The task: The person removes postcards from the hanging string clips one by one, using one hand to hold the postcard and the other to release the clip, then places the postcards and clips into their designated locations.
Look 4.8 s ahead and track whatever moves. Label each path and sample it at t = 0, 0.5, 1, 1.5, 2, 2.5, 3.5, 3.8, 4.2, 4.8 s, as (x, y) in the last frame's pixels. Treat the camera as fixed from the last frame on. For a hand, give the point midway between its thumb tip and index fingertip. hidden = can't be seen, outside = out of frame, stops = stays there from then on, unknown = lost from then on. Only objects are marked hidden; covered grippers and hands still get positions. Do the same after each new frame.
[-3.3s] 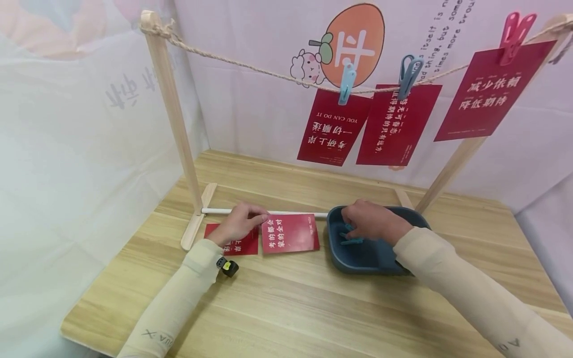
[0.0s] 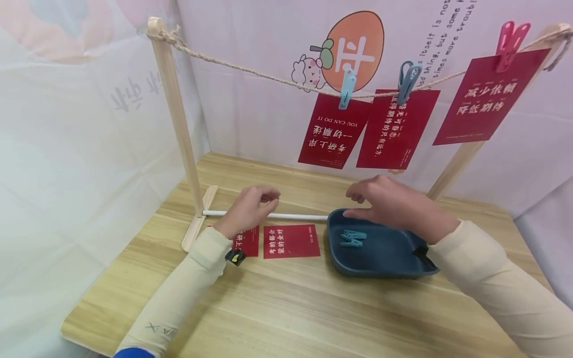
left hand: (285, 199) (290, 187) (298, 173) (307, 163) (308, 159) (306, 156) (301, 153) stops
right hand: (352, 211) (350, 202) (353, 190) (357, 183) (359, 170) (363, 146) (366, 98) (364, 84) (356, 79) (352, 76)

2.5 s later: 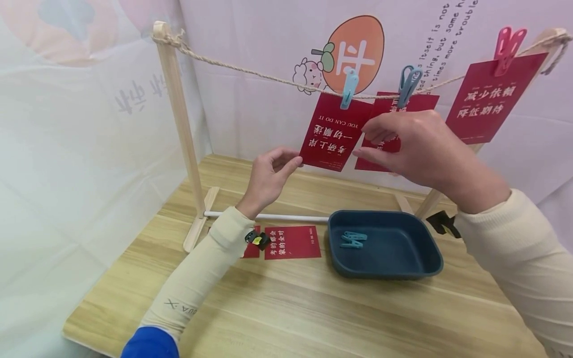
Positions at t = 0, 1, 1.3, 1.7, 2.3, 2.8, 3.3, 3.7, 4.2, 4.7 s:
light blue clothespin: (349, 91) (349, 91) (349, 91) (350, 88) (350, 89) (350, 90) (352, 87) (358, 82) (363, 79) (361, 88)
right hand: (364, 148) (368, 101) (366, 87) (357, 82) (354, 79) (355, 84) (354, 79) (361, 67) (369, 64) (365, 79)

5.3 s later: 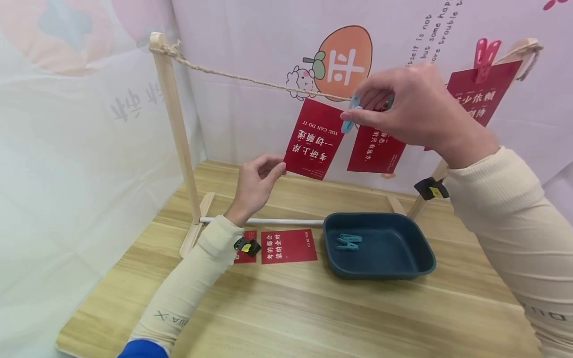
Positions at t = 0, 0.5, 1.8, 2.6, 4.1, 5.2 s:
red YOU CAN DO IT postcard: (316, 139) (316, 140) (314, 146) (309, 150) (282, 160) (261, 166)
light blue clothespin: (351, 115) (352, 129) (359, 167) (358, 192) (351, 224) (351, 235)
left hand: (292, 163) (291, 163) (289, 167) (284, 169) (264, 179) (246, 184)
right hand: (355, 111) (356, 125) (361, 167) (359, 191) (353, 228) (354, 238)

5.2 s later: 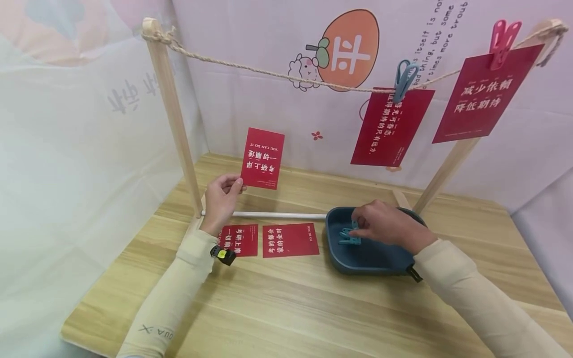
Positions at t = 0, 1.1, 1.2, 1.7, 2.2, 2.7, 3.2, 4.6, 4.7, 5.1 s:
red YOU CAN DO IT postcard: (262, 159) (247, 172) (246, 173) (244, 181) (240, 186) (237, 189) (242, 200) stops
light blue clothespin: (355, 231) (355, 236) (355, 237) (355, 241) (355, 244) (350, 247) (344, 258) stops
left hand: (247, 178) (237, 186) (236, 186) (233, 191) (231, 193) (230, 195) (232, 190) (254, 181) (256, 181) (264, 179)
right hand: (357, 233) (356, 237) (357, 238) (356, 242) (354, 245) (357, 244) (359, 234) (374, 212) (375, 210) (380, 207)

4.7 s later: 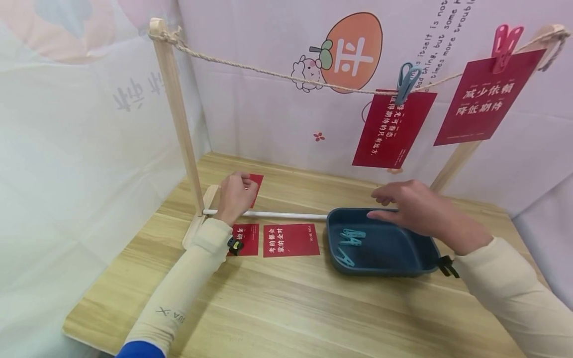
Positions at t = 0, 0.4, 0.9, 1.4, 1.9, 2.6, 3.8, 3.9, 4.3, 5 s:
left hand: (258, 180) (266, 178) (274, 177) (299, 176) (325, 175) (351, 168) (359, 156) stops
right hand: (376, 211) (381, 208) (389, 197) (398, 176) (402, 163) (407, 142) (422, 88) (422, 82) (423, 73) (413, 64)

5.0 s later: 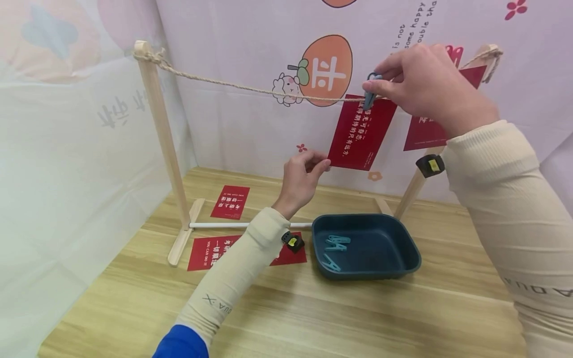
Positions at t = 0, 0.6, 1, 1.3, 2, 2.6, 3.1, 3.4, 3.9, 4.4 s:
red postcard with two long lines of text: (362, 133) (363, 134) (365, 132) (362, 133) (347, 136) (338, 138) (333, 139) (330, 139) (322, 141) (313, 144)
grey-blue looped clothespin: (372, 92) (371, 89) (374, 87) (376, 81) (376, 93) (372, 121) (372, 138) (371, 145) (367, 157) (361, 172)
left hand: (336, 160) (337, 160) (338, 159) (337, 160) (327, 161) (319, 162) (315, 164) (313, 163) (306, 165) (297, 166)
right hand: (377, 79) (379, 76) (383, 73) (385, 66) (384, 85) (379, 112) (373, 131) (373, 140) (369, 154) (361, 169)

